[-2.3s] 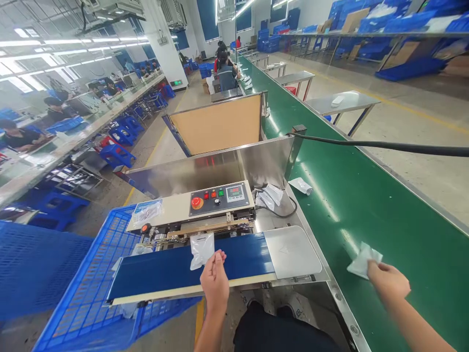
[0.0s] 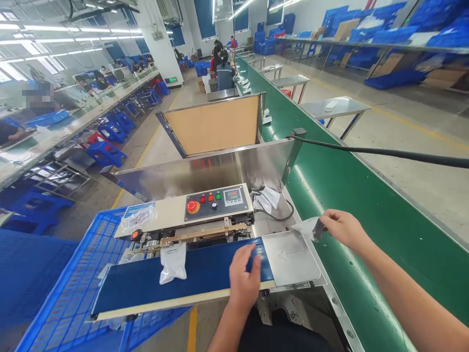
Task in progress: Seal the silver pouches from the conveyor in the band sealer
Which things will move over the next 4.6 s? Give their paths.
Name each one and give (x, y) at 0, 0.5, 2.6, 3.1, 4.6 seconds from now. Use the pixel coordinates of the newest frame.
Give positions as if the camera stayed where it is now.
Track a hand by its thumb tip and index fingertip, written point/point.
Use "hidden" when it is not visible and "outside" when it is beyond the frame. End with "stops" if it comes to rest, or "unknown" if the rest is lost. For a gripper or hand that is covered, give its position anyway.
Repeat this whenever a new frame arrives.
silver pouch: (308, 229) (290, 280) hidden (98, 275) hidden
silver pouch: hidden hidden (278, 255) (260, 245) (150, 271)
silver pouch: hidden hidden (262, 204) (262, 204) (269, 266)
left hand: (256, 256)/(255, 247) (266, 248)/(271, 260) (267, 246)/(272, 249) (252, 236)/(254, 241) (262, 255)/(273, 266)
right hand: (318, 221)/(321, 227) (284, 248)/(284, 255) (284, 244)/(282, 249) (273, 230)/(275, 237) (280, 255)/(277, 251)

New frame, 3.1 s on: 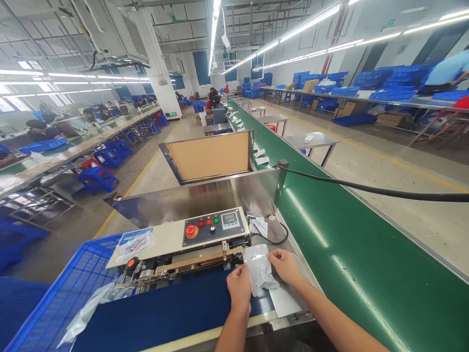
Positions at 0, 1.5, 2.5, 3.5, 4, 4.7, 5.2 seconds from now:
silver pouch: (259, 269) (145, 305) hidden hidden hidden hidden hidden
silver pouch: (259, 227) (267, 284) (223, 279) (167, 283) (167, 283) hidden hidden
silver pouch: hidden (256, 226) (256, 226) (280, 279) (284, 288) (258, 276) (164, 269)
left hand: (250, 261)/(253, 267) (261, 280)/(273, 292) (220, 276)/(223, 279) (270, 271)/(278, 281) (263, 299)/(270, 287) (245, 260)/(247, 272) (196, 287)/(197, 286)
right hand: (270, 254)/(272, 262) (279, 279)/(275, 277) (259, 234)/(259, 240) (284, 277)/(282, 282) (295, 299)/(285, 298) (261, 260)/(265, 268) (261, 233)/(260, 237)

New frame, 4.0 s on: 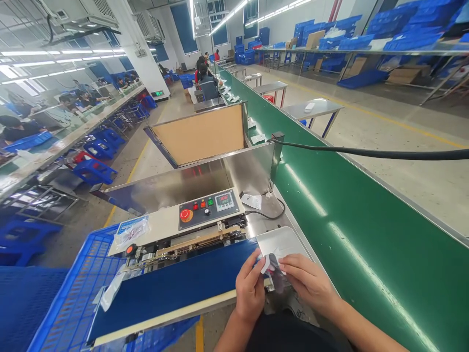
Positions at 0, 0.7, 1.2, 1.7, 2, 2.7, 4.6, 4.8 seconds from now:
silver pouch: (271, 269) (246, 257) (138, 263) (138, 263) (138, 263) (138, 263) hidden hidden
silver pouch: (252, 201) (252, 201) (252, 201) (252, 199) (262, 245) (253, 245) (126, 275) (126, 275)
silver pouch: hidden hidden hidden (282, 172) (282, 172) (282, 172) (290, 191) (273, 228)
left hand: (258, 270)/(265, 260) (241, 237)/(244, 247) (196, 264)/(198, 263) (199, 286)/(204, 283) (260, 249)/(266, 247) unknown
right hand: (287, 270)/(278, 269) (257, 236)/(261, 242) (257, 210)/(256, 214) (257, 198)/(260, 201) (269, 248)/(276, 253) (264, 233)/(268, 240) (300, 196)/(304, 197) (294, 233)/(298, 231)

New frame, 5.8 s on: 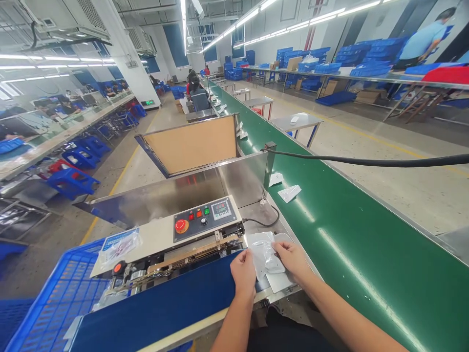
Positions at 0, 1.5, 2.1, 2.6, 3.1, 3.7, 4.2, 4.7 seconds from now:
silver pouch: (264, 256) (114, 280) (114, 280) (114, 280) hidden hidden hidden hidden
silver pouch: (289, 194) (289, 198) (258, 249) (231, 262) (194, 276) (194, 276) (194, 276) hidden
silver pouch: (276, 179) (276, 179) (276, 179) (276, 179) (290, 204) (276, 227) (262, 253) (229, 267)
left hand: (253, 247)/(253, 249) (234, 267)/(235, 267) (250, 246)/(254, 257) (222, 257)/(226, 262) (188, 292)/(188, 293) (269, 239)/(274, 238) (251, 246)/(253, 252) (216, 255)/(217, 258)
right hand: (272, 243)/(275, 252) (296, 200)/(297, 206) (266, 241)/(271, 250) (248, 238)/(251, 244) (294, 197)/(295, 202) (287, 234)/(285, 236) (270, 239)/(286, 244) (240, 243)/(251, 247)

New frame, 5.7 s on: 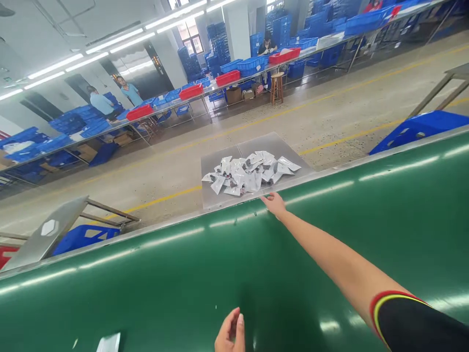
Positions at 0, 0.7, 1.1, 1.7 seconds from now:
silver pouch: hidden (259, 194) (251, 201) (253, 203)
right hand: (262, 198)/(269, 195) (261, 186)/(261, 188) (251, 198)/(251, 200) (248, 193)/(248, 185)

